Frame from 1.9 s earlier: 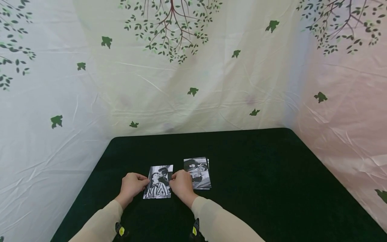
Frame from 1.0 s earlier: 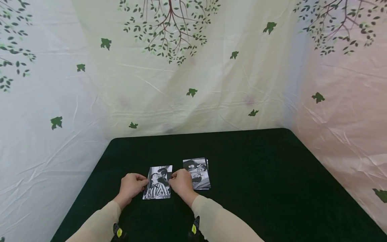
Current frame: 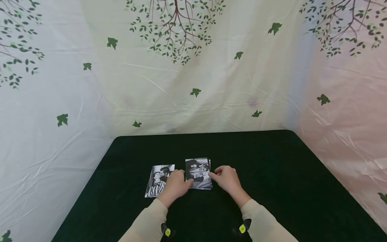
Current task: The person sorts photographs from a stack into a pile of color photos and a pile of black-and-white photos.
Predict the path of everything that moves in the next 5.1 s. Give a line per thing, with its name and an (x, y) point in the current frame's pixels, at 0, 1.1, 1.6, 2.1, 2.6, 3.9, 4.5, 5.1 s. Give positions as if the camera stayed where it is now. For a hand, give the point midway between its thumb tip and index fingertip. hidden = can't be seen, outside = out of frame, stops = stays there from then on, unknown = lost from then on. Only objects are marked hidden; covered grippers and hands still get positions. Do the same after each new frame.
black-and-white photo of a person in a dark hat with lettering: (198, 173) (197, 172) (198, 172) (199, 172) (200, 171) (204, 171) (206, 169) (201, 167)
left hand: (189, 176) (192, 181) (192, 181) (192, 181) (193, 182) (193, 180) (191, 171) (187, 165)

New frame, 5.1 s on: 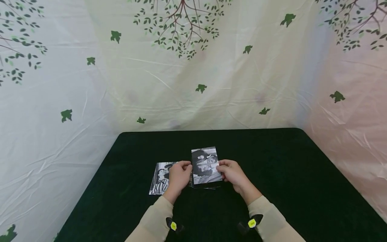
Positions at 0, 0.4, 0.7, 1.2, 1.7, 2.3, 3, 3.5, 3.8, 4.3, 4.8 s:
black-and-white photo of a person in a dark hat with lettering: (206, 165) (205, 165) (205, 165) (204, 166) (199, 166) (184, 168) (170, 171) (165, 174) (165, 176) stops
left hand: (192, 163) (193, 163) (193, 163) (191, 162) (186, 162) (172, 166) (158, 168) (153, 170) (154, 172) (155, 173) (155, 175)
right hand: (217, 165) (216, 165) (218, 163) (217, 162) (212, 163) (198, 165) (182, 168) (177, 173) (178, 174) stops

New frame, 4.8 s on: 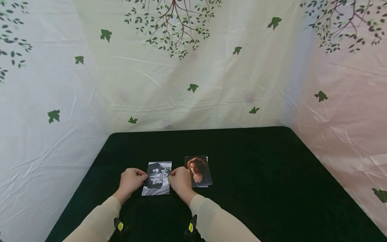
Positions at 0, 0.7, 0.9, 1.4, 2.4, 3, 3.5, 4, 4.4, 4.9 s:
left hand: (147, 176) (148, 176) (148, 176) (148, 177) (189, 173) (193, 175) (192, 176) (191, 174) (191, 174) (190, 171)
right hand: (171, 176) (170, 176) (170, 176) (170, 176) (210, 167) (206, 170) (206, 171) (207, 171) (210, 169) (213, 167)

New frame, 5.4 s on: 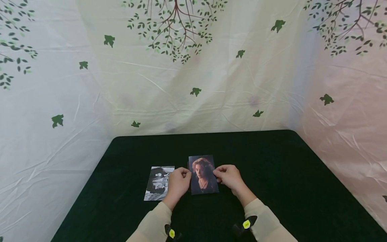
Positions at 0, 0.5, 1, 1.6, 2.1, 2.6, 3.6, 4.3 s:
color portrait photo of a red-haired woman: (203, 175) (206, 174) (225, 174) (240, 175) (237, 177) stops
left hand: (191, 172) (193, 171) (212, 170) (228, 172) (225, 178) (224, 179) (224, 180) (215, 165)
right hand: (215, 171) (219, 169) (238, 170) (252, 171) (248, 174) (247, 175) (246, 176) (247, 172)

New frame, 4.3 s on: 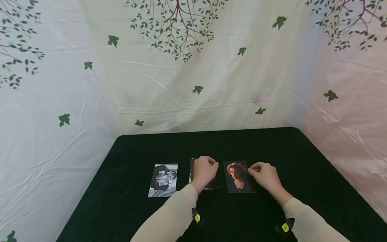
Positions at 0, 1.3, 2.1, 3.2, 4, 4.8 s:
color photo of figures in orange light: (193, 170) (200, 174) (199, 174) (201, 174) (213, 174) (226, 175)
left hand: (218, 163) (192, 175) (193, 176) (192, 173) (201, 170) (218, 168)
right hand: (249, 170) (210, 174) (210, 175) (214, 171) (227, 170) (244, 168)

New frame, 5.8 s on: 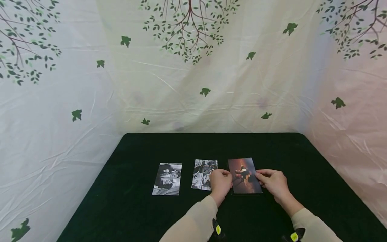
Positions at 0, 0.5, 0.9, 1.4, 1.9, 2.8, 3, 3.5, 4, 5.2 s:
left hand: (232, 175) (231, 177) (231, 178) (233, 179) (232, 177) (232, 178) (232, 178) (230, 174) (201, 165) (198, 179)
right hand: (256, 172) (255, 175) (255, 177) (254, 177) (254, 178) (255, 179) (254, 178) (255, 176) (235, 175) (212, 179)

